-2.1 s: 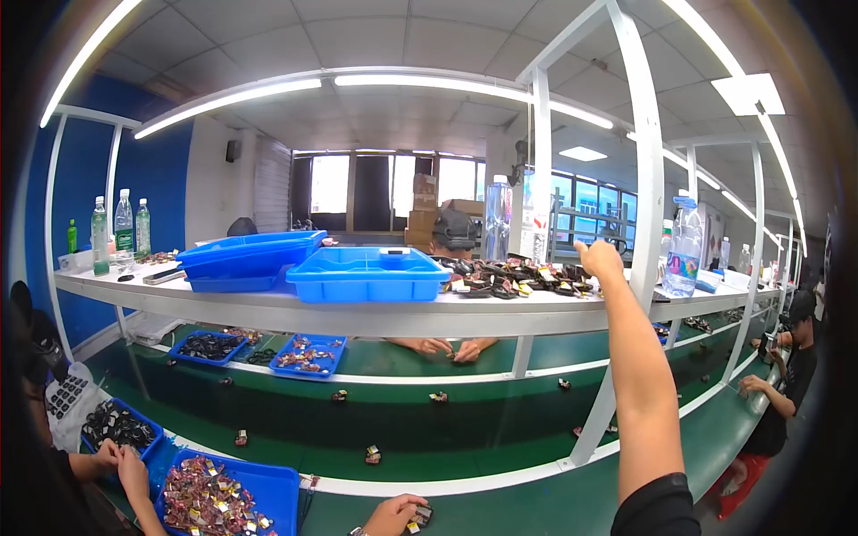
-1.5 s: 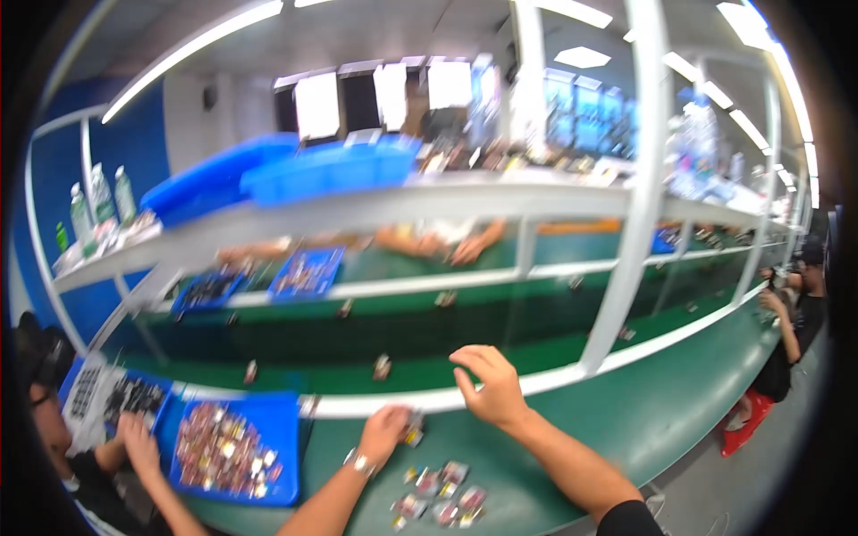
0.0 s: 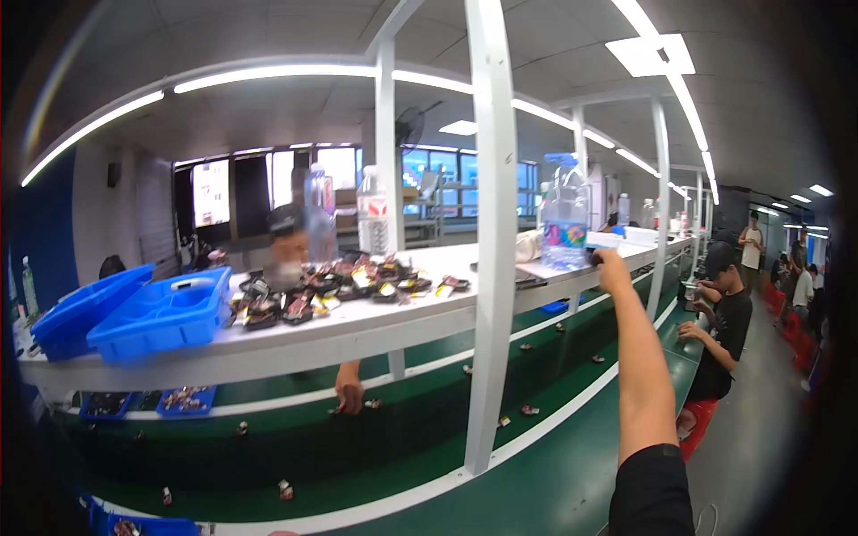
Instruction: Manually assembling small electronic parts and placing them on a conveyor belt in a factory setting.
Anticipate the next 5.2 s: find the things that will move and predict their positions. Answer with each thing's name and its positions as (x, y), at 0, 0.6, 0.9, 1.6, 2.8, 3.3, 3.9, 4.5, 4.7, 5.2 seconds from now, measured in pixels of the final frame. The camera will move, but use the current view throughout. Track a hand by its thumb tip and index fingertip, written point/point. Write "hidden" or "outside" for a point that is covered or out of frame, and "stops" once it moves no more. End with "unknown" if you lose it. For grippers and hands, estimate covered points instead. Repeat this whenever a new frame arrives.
black watch casing with circuit board and battery: hidden outside outside outside outside outside outside outside outside (446, 480)
left hand: outside (291, 532)/(295, 525) (291, 532)/(294, 523) (297, 534)/(298, 525) (298, 535)/(299, 524) (291, 532)/(291, 522) (295, 534)/(295, 523) outside/(301, 524) (303, 535)/(300, 519) outside/(307, 528)
right hand: (601, 268)/(595, 254) (341, 533)/(333, 522) outside/(300, 535) outside/(306, 531) outside/(306, 533) outside/(298, 533) outside/(299, 532) outside/(307, 533) outside/(320, 528) (386, 478)/(407, 453)

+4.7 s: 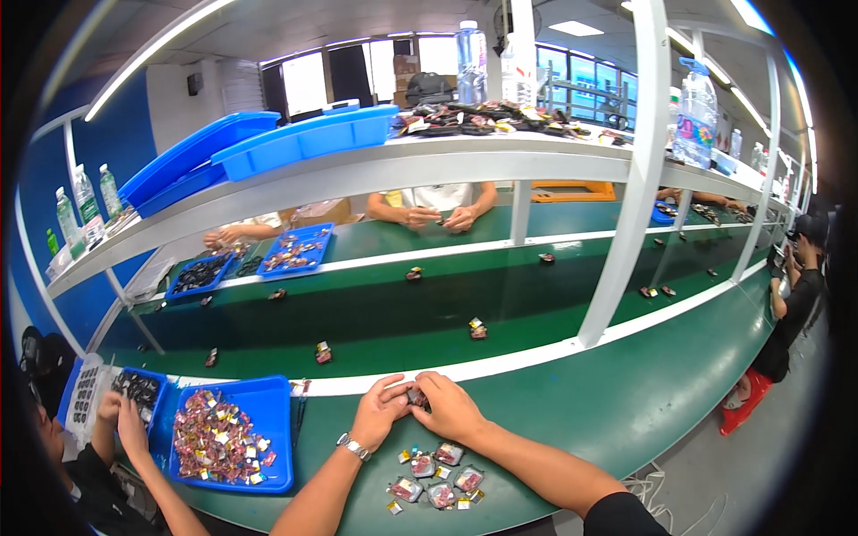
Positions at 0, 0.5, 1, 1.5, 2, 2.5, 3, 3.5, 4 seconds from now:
black watch casing with circuit board and battery: (417, 397) (562, 350) stops
black watch casing with circuit board and battery: (477, 331) (477, 331) (409, 418) (419, 402) stops
left hand: (402, 400)/(402, 381) (402, 401)/(407, 392) (388, 394)/(406, 399) (397, 405)/(400, 389) (413, 403)/(415, 389) (416, 406)/(422, 388) (419, 414)/(425, 392) (413, 408)/(418, 393) (412, 407)/(417, 394)
right hand: (420, 404)/(425, 390) (495, 345)/(519, 321) (421, 421)/(404, 385) (412, 410)/(413, 401) (433, 407)/(425, 395) (435, 411)/(431, 405) (433, 413)/(431, 409) (424, 413)/(422, 408) (422, 412)/(419, 406)

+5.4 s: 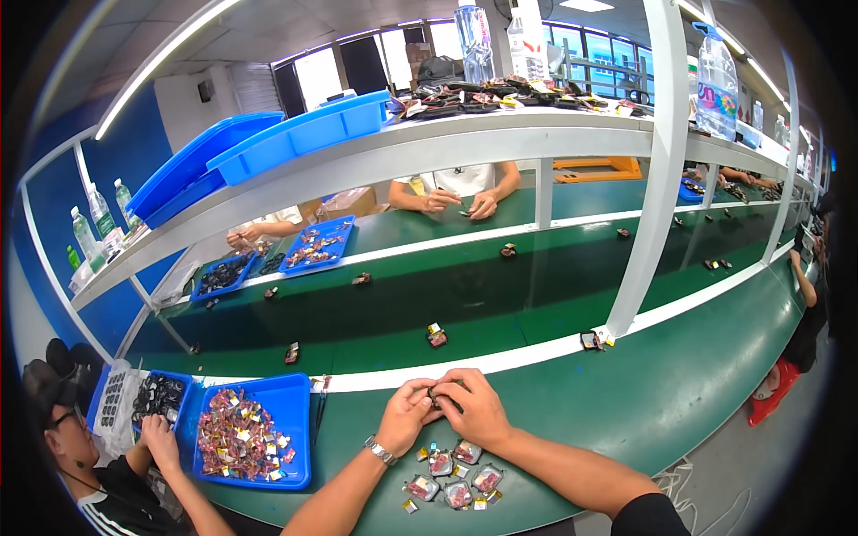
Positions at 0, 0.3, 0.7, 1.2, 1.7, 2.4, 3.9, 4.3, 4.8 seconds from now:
black watch casing with circuit board and battery: (437, 397) (431, 399) (433, 403) (415, 394) (583, 311) stops
black watch casing with circuit board and battery: (437, 336) (437, 336) (437, 336) (437, 336) (462, 333) (421, 401) (432, 408) (432, 405) (431, 398)
left hand: (430, 399)/(433, 384) (429, 399)/(434, 384) (434, 400)/(439, 386) (428, 390)/(428, 370) (422, 383)/(425, 375) (425, 391)/(437, 379) (430, 406)/(436, 392) (426, 398)/(432, 388) (425, 397)/(430, 387)
right hand: (443, 401)/(438, 391) (444, 404)/(440, 394) (449, 403)/(441, 394) (441, 393)/(435, 378) (465, 343)/(485, 316) (449, 407)/(434, 393) (440, 411)/(440, 408) (439, 404)/(438, 400) (435, 407)/(432, 398)

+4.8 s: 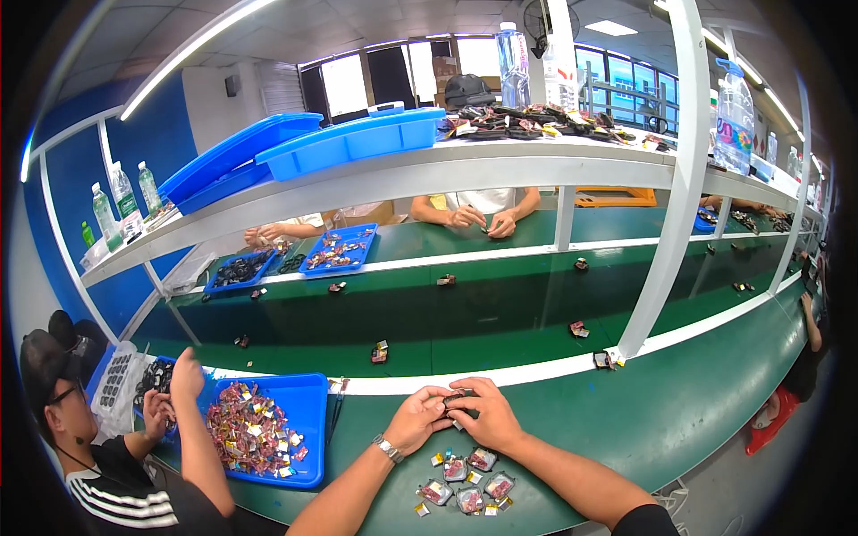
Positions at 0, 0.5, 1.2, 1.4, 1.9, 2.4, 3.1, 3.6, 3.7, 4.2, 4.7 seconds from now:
black watch casing with circuit board and battery: (456, 403) (451, 400) (463, 401) (461, 400) (448, 402) (452, 402) (512, 372) (564, 341) stops
black watch casing with circuit board and battery: (379, 352) (379, 352) (379, 352) (379, 352) (379, 352) (379, 352) (379, 352) (398, 417) (401, 432) (449, 416) (438, 416)
left hand: (443, 404)/(449, 395) (441, 402)/(446, 392) (439, 405)/(441, 394) (439, 403)/(441, 392) (439, 400)/(442, 390) (443, 400)/(443, 390) (415, 382)/(417, 376) (419, 385)/(436, 388) (432, 397)/(448, 396) (449, 405)/(456, 391) (448, 404)/(453, 392)
right hand: (453, 414)/(450, 405) (453, 412)/(449, 404) (453, 412)/(447, 403) (456, 410)/(449, 401) (456, 408)/(453, 398) (453, 408)/(454, 399) (481, 349)/(494, 327) (453, 408)/(447, 375) (459, 423)/(446, 392) (458, 407)/(461, 393) (463, 409)/(454, 394)

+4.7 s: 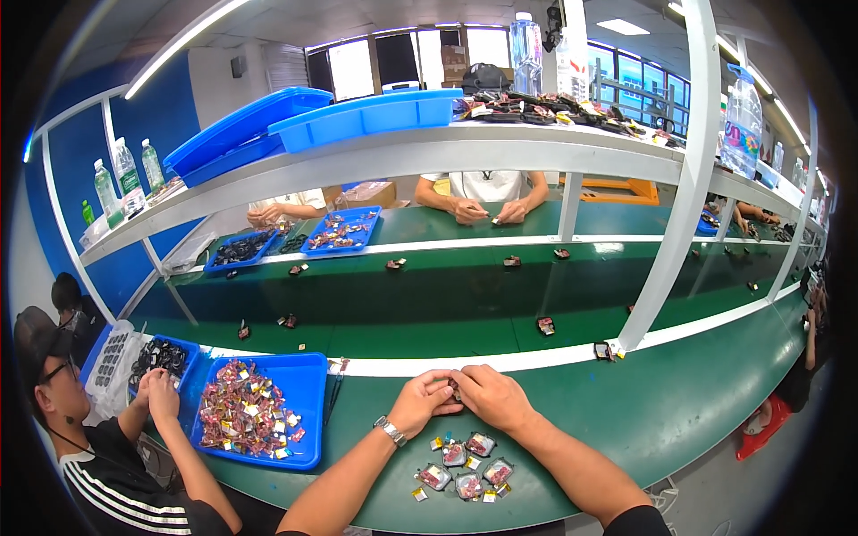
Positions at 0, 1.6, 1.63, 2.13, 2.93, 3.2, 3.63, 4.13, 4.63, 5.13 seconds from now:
right hand: (466, 393)/(458, 377) (464, 404)/(461, 398) (464, 402)/(461, 396) (460, 399)/(457, 391) (462, 396)/(457, 386) (465, 390)/(465, 383) (464, 396)/(463, 387) (464, 400)/(462, 390) stops

